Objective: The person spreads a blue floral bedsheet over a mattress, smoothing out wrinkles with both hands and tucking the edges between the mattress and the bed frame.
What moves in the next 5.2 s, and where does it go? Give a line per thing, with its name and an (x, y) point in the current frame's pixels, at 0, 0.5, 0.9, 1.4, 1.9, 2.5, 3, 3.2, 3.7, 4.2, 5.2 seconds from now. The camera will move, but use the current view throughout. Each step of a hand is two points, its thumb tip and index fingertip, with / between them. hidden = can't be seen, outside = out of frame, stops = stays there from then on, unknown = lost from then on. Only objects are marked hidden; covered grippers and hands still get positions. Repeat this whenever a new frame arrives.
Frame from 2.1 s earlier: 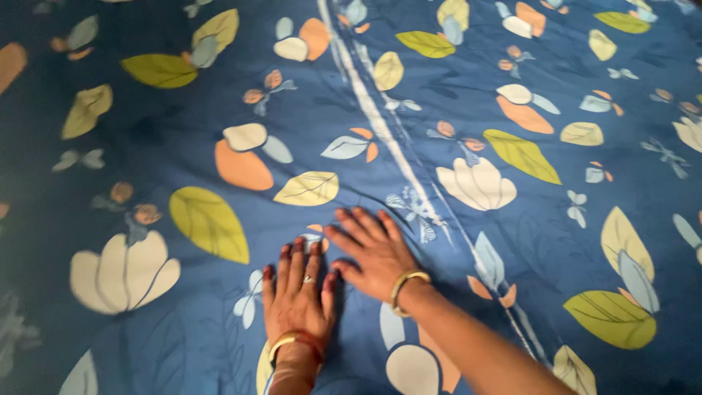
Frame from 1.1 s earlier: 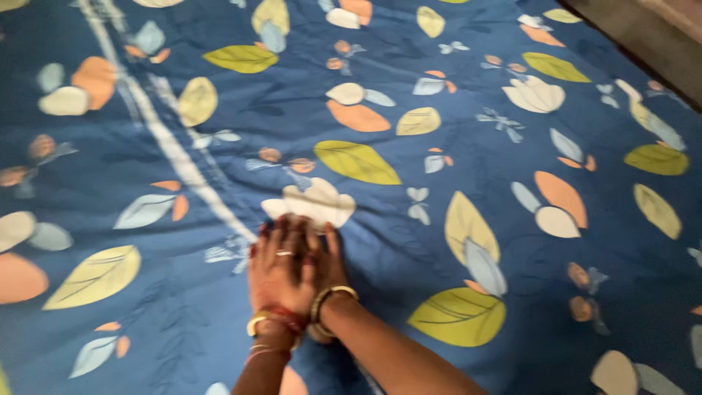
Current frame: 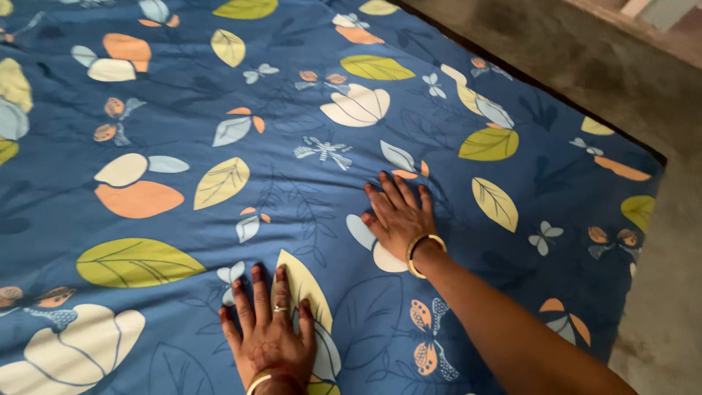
blue floral bedsheet: (296, 208) (329, 197) (374, 172) (422, 157) (429, 131) (416, 117) (434, 111) (450, 106) (474, 113) (458, 115) (430, 91)
left hand: (303, 302)/(278, 266) (374, 239)/(359, 207) (382, 230)/(364, 200) (484, 172)/(469, 142) (490, 166)/(475, 137) (508, 139)/(498, 110) (529, 106)/(531, 84) (538, 100)/(530, 95) (541, 95)/(520, 95) (537, 98)/(520, 105) (536, 92)/(522, 96)
right hand: (366, 215)/(370, 186) (373, 219)/(372, 186) (385, 215)/(380, 184) (489, 142)/(490, 119) (524, 109)/(541, 89) (522, 103)/(539, 107) (532, 102)/(539, 107) (540, 102)/(540, 104) (596, 132)/(588, 138) (608, 139)/(602, 159) (613, 128)/(613, 120)

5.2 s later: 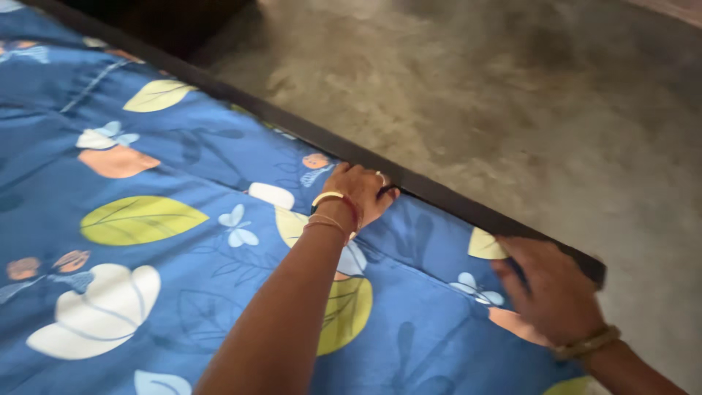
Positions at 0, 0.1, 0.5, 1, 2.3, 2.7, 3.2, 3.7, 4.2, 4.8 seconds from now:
blue floral bedsheet: (214, 247) (193, 234) (163, 164) (166, 184) (222, 211) (270, 219) (215, 199) (117, 170) (70, 148) outside
left hand: (393, 194)/(385, 189) (373, 192)/(366, 173) (379, 185)/(364, 173) (380, 184)/(364, 175) (371, 199)/(370, 195) (310, 156)/(301, 136) (316, 147)/(304, 138) (279, 134)/(288, 129) (239, 120)/(243, 117) (171, 117)/(185, 101)
right hand: (497, 266)/(502, 239) (440, 256)/(444, 221) (366, 223)/(390, 197) (370, 223)/(393, 210) (372, 220)/(387, 205) (320, 194)/(330, 165) (291, 198)/(312, 163) (301, 191)/(312, 184) (245, 143)/(251, 138) (216, 137)/(233, 124)

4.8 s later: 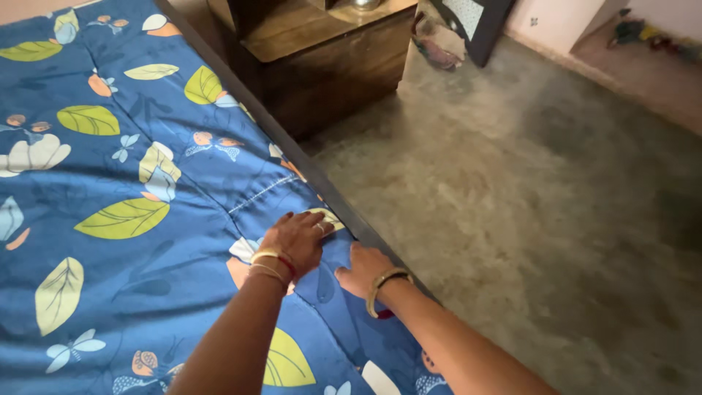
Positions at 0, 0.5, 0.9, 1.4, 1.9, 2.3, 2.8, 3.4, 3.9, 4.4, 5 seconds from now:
blue floral bedsheet: (159, 225) (124, 201) (169, 190) (166, 195) (182, 197) (172, 208) (168, 223) (114, 235) (115, 263) (85, 297) (131, 294)
left hand: (314, 244)/(330, 229) (342, 241)/(339, 226) (332, 239)/(336, 215) (313, 231)/(321, 222) (281, 174)/(286, 152) (280, 178)/(284, 158) (236, 162)/(232, 143) (176, 228)/(144, 207) (174, 227)/(146, 210) (88, 339)/(49, 318) (85, 332)/(47, 314)
right hand: (343, 270)/(361, 256) (340, 275)/(354, 254) (279, 190)/(289, 181) (257, 186)/(294, 175) (286, 183)/(290, 183) (276, 173)/(275, 154) (246, 156)/(272, 138) (238, 172)/(264, 136) (206, 228)/(204, 191) (218, 223)/(219, 188) (259, 221)/(258, 189)

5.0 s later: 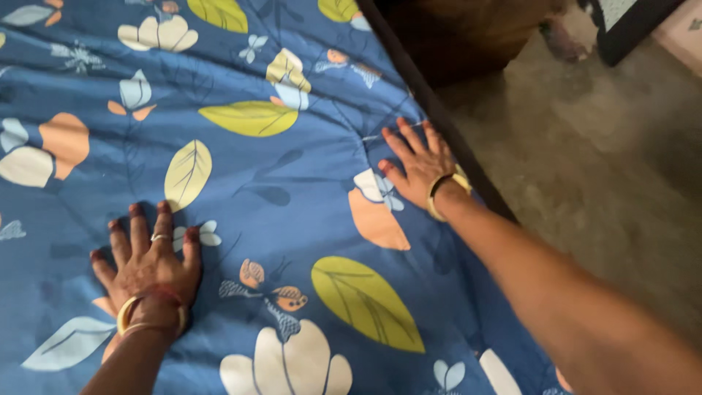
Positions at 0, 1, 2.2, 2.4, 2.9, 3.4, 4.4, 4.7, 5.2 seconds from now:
blue floral bedsheet: (241, 203) (306, 197) (268, 135) (270, 112) (252, 78) (220, 4) outside outside outside
left hand: (192, 228)/(160, 199) (376, 157)/(367, 126) (377, 152)/(367, 118) (378, 150)/(364, 117) (347, 48)/(327, 28) (333, 12)/outside outside outside outside
right hand: (381, 165)/(386, 129) (385, 163)/(387, 129) (391, 159)/(388, 118) (389, 131)/(376, 98) (340, 42)/(324, 18) outside outside outside outside

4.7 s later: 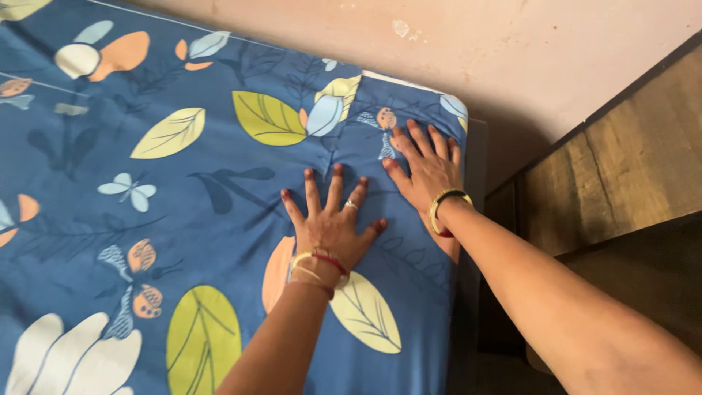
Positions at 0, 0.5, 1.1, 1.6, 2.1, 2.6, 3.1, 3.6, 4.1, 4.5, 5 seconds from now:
blue floral bedsheet: (225, 214) (253, 188) (280, 166) (262, 159) (245, 155) (165, 180) (104, 209) (18, 242) outside outside outside
left hand: (383, 224)/(363, 179) (399, 182)/(376, 139) (410, 99)/(387, 73) (408, 81)/(378, 91) (328, 81)/(321, 61) (55, 175)/outside (63, 161)/(22, 145) outside outside outside outside
right hand: (387, 165)/(395, 131) (405, 127)/(426, 97) (416, 94)/(438, 111) (410, 88)/(430, 117) (386, 70)/(393, 68) (322, 81)/(339, 71) (95, 160)/(69, 138) (180, 97)/(177, 63) (194, 95)/(190, 64) (18, 168)/outside outside

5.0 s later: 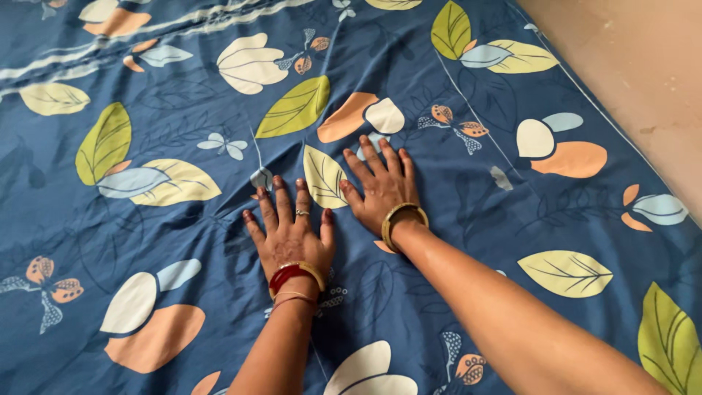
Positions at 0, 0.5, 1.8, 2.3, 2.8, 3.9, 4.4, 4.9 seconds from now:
blue floral bedsheet: (329, 203) (271, 172) (263, 136) (255, 143) (201, 175) (354, 209) (385, 214) (446, 216)
left hand: (327, 211)/(298, 179) (271, 198)/(244, 171) (244, 139)/(227, 115) (219, 168)/(196, 141) (248, 218)/(216, 183) (382, 224)/(367, 187) (450, 247)/(438, 206) (454, 247)/(443, 205)
right hand: (341, 181)/(344, 148) (343, 185)/(344, 150) (254, 144)/(246, 112) (449, 102)/(457, 77) (297, 196)/(293, 160) (466, 200)/(472, 166) (453, 221)/(458, 187) (587, 209)/(610, 178)

